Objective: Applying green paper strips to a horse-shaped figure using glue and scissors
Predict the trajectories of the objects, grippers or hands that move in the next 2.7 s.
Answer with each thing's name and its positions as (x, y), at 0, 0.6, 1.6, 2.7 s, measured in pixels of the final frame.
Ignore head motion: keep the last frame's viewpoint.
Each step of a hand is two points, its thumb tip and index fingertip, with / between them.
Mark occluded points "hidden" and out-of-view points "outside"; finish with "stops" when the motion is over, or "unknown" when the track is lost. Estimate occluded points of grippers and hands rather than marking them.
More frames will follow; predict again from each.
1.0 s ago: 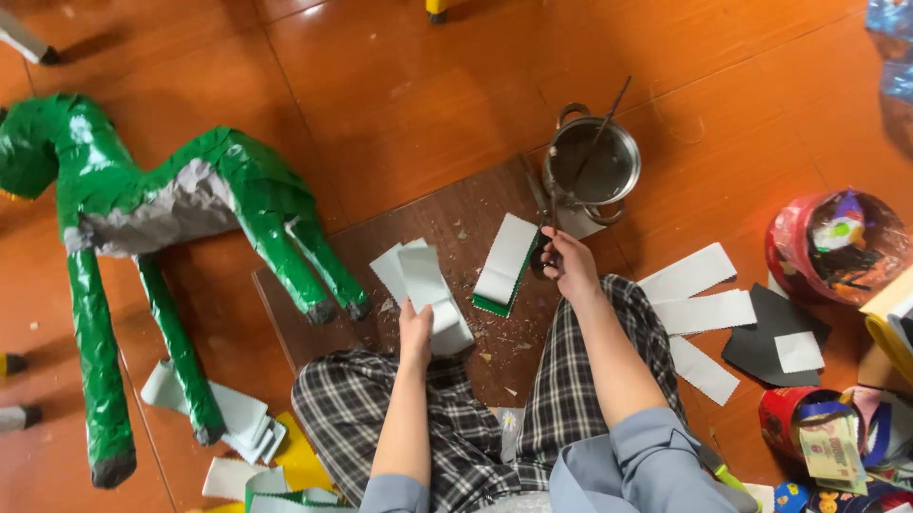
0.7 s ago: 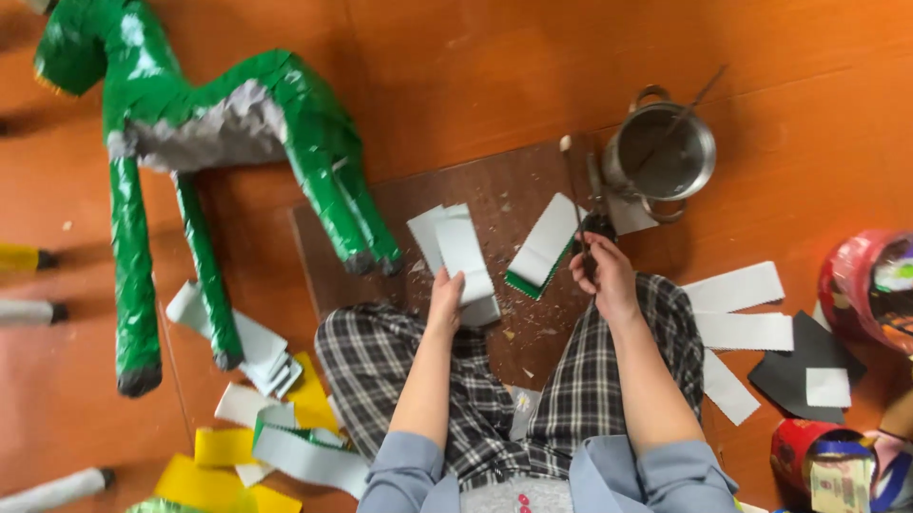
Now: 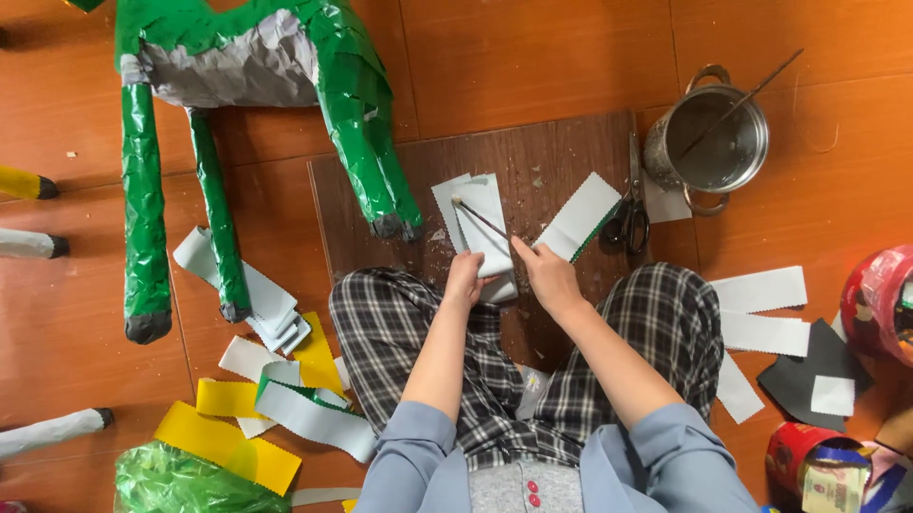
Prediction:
thin glue applicator stick with white tip: (492, 228) (532, 285) (529, 284) hidden
right hand: (531, 258)/(514, 238) (565, 322)/(553, 308) (556, 328)/(547, 300) (558, 270)/(551, 242)

